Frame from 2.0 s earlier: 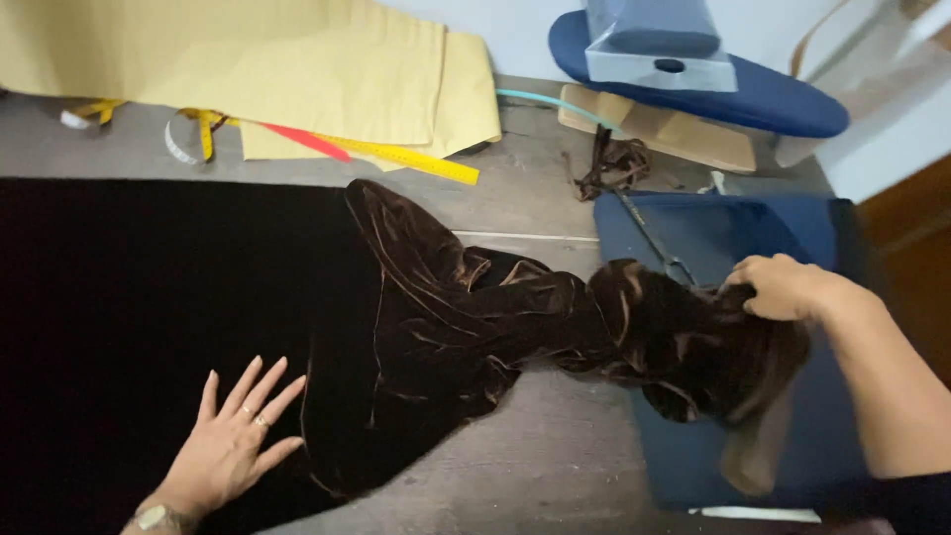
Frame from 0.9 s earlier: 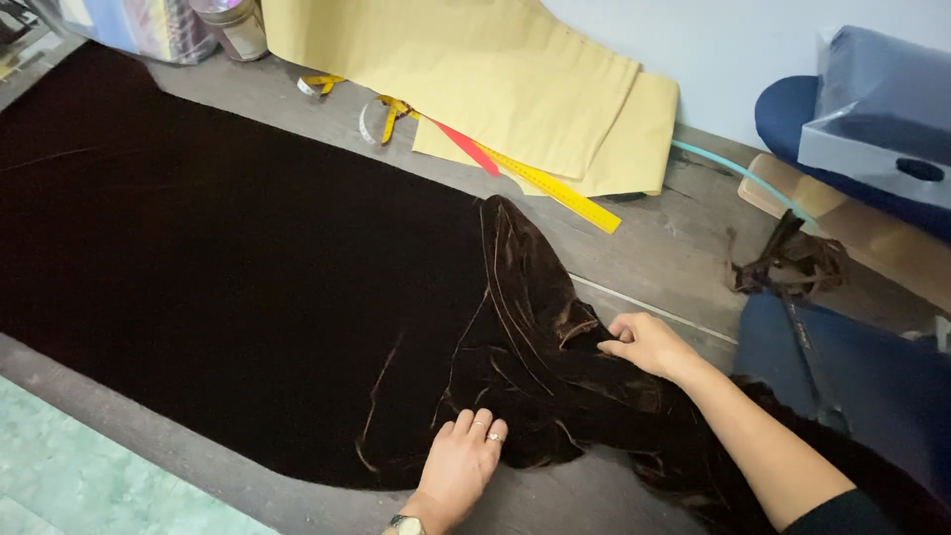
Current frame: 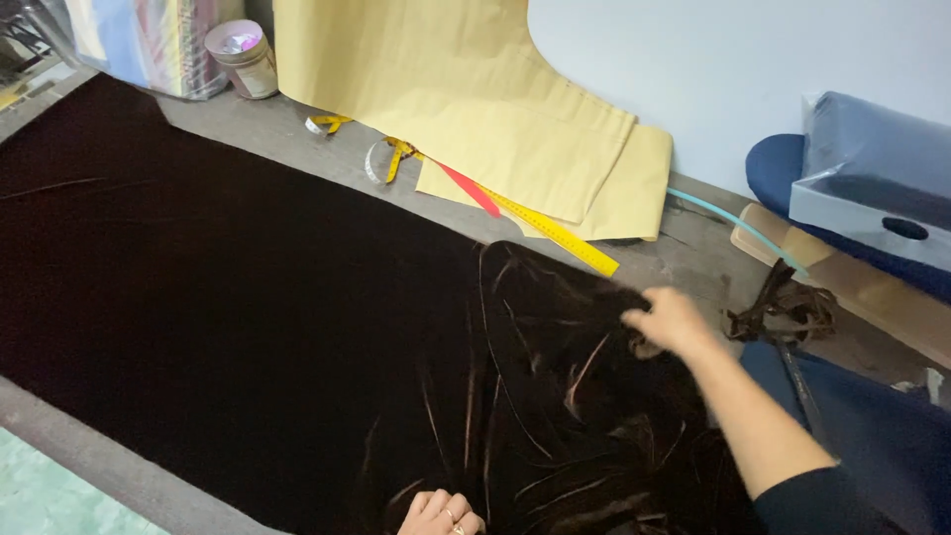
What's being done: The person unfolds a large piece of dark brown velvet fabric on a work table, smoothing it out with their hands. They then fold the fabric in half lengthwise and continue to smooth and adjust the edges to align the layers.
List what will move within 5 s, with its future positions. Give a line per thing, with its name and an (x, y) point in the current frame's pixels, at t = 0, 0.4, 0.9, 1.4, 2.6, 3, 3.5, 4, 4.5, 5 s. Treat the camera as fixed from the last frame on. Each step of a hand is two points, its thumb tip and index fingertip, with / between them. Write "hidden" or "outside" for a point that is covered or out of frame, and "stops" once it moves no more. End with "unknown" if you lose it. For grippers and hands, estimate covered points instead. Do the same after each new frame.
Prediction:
dark brown velvet fabric: (349, 349) (355, 351) (351, 343) (345, 352) (372, 338) stops
left hand: (488, 523)/outside (477, 516)/(471, 534) (475, 519)/(475, 532) (574, 511)/(569, 503) (398, 496)/(395, 477) (378, 484)/(367, 464) (371, 471)/(364, 457) stops
right hand: (623, 316)/(636, 307) (682, 238)/(685, 238) (663, 291)/(694, 289) (662, 368)/(695, 357) (661, 240)/(659, 229) (620, 240)/(613, 234) (591, 248)/(597, 259) (570, 241)/(574, 228) (556, 246)/(568, 249) (617, 286)/(629, 281)

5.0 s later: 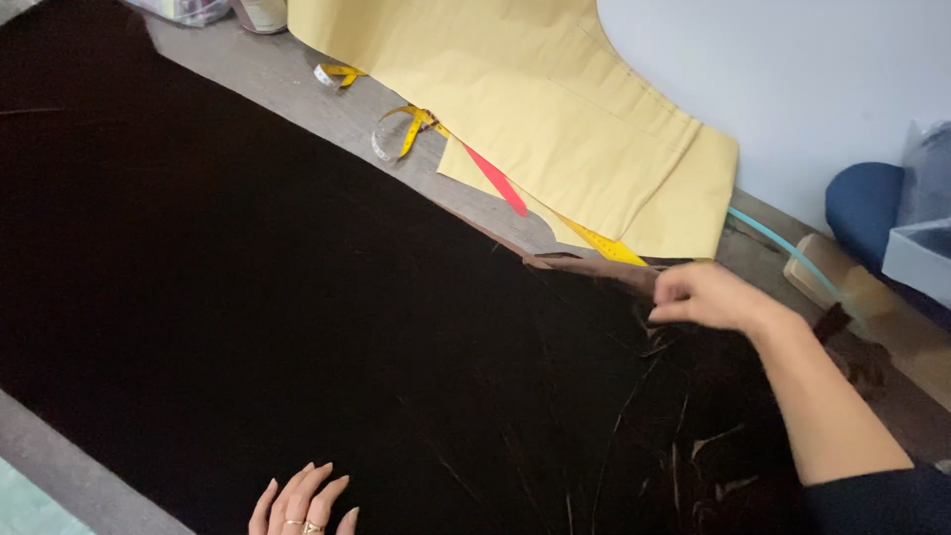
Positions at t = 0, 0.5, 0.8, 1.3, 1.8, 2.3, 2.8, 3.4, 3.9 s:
left hand: (350, 498)/(345, 481) (352, 497)/(345, 478) (353, 498)/(346, 477) (355, 508)/(345, 479) (356, 508)/(346, 478) (355, 508)/(346, 477) (358, 512)/(345, 479) stops
right hand: (654, 317)/(668, 313) (662, 289)/(660, 289) (645, 300)/(649, 307) (670, 259)/(670, 254) (618, 270)/(623, 227) (642, 306)/(639, 300) (623, 268)/(639, 251) (645, 242)/(658, 233) (645, 301)/(662, 287)

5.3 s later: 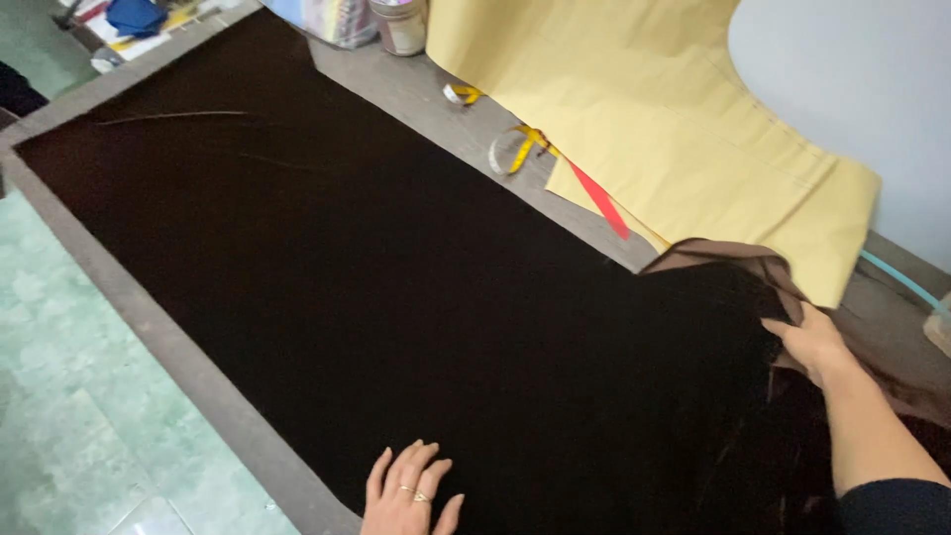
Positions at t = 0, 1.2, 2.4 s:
dark brown velvet fabric: (475, 334) (474, 333) (485, 351)
left hand: (461, 494)/(449, 462) (454, 494)/(445, 467) (313, 500)/(303, 494)

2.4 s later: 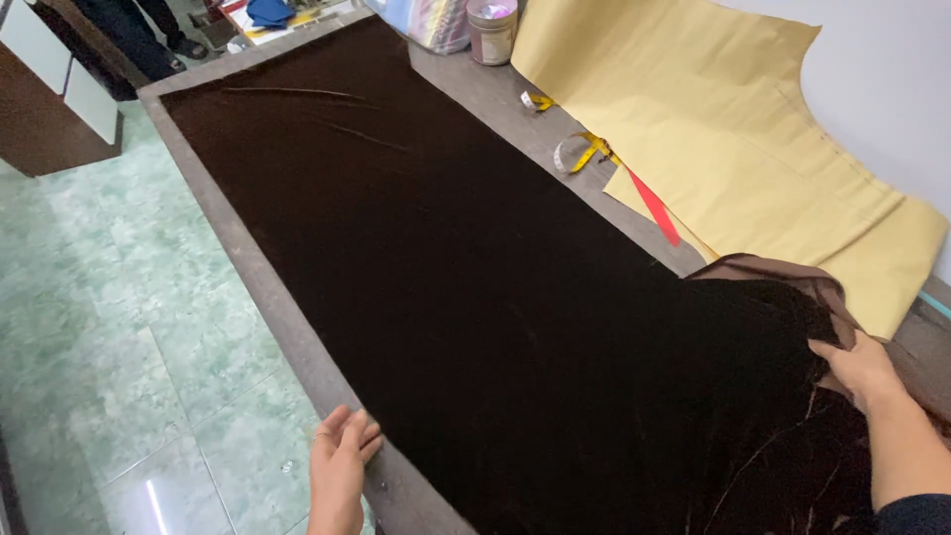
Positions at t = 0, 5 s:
right hand: (809, 343)/(827, 316) (745, 394)/(759, 367)

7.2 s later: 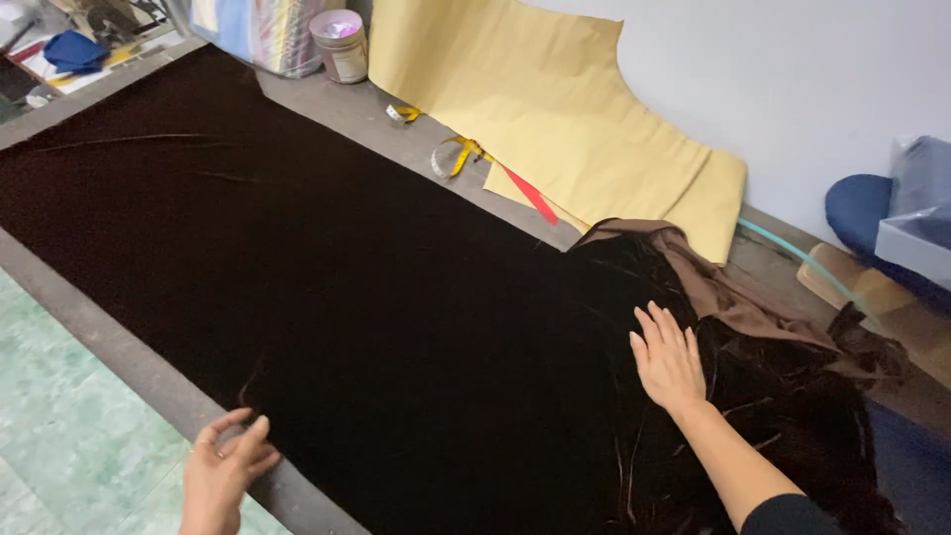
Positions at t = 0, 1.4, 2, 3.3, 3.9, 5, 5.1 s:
left hand: (260, 421)/(249, 415) (435, 448)/(424, 401) (503, 491)/(494, 419) stops

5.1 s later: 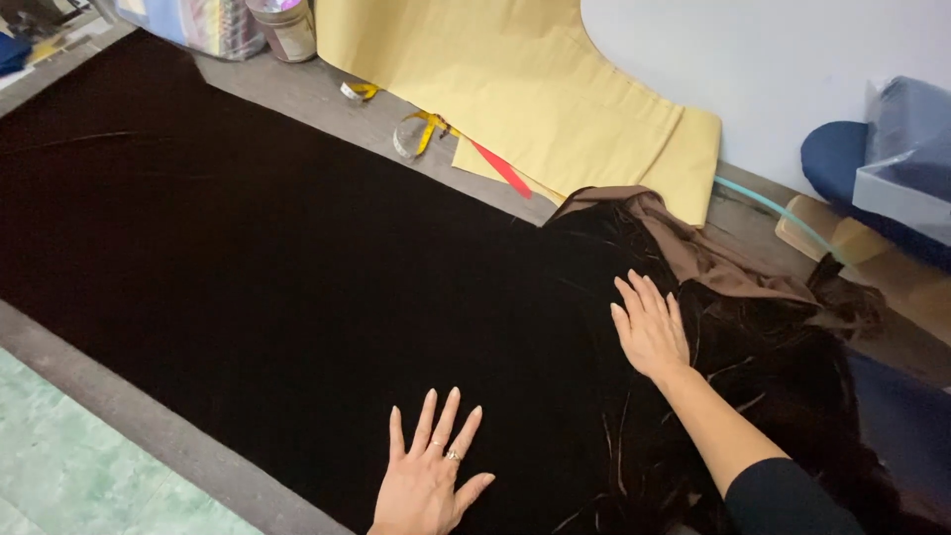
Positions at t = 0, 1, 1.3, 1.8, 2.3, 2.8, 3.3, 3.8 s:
left hand: (494, 478)/(479, 409) (482, 441)/(475, 402) (478, 438)/(475, 401) (477, 438)/(476, 402) (493, 440)/(479, 405) (480, 430)/(477, 400) (448, 429)/(479, 400) (451, 431)/(477, 403)
right hand: (617, 308)/(619, 280) (699, 242)/(695, 239) (701, 179)/(697, 179) (648, 199)/(660, 187) (609, 213)/(593, 189) (586, 207)/(583, 194) (603, 291)/(607, 262) (722, 334)/(733, 353)

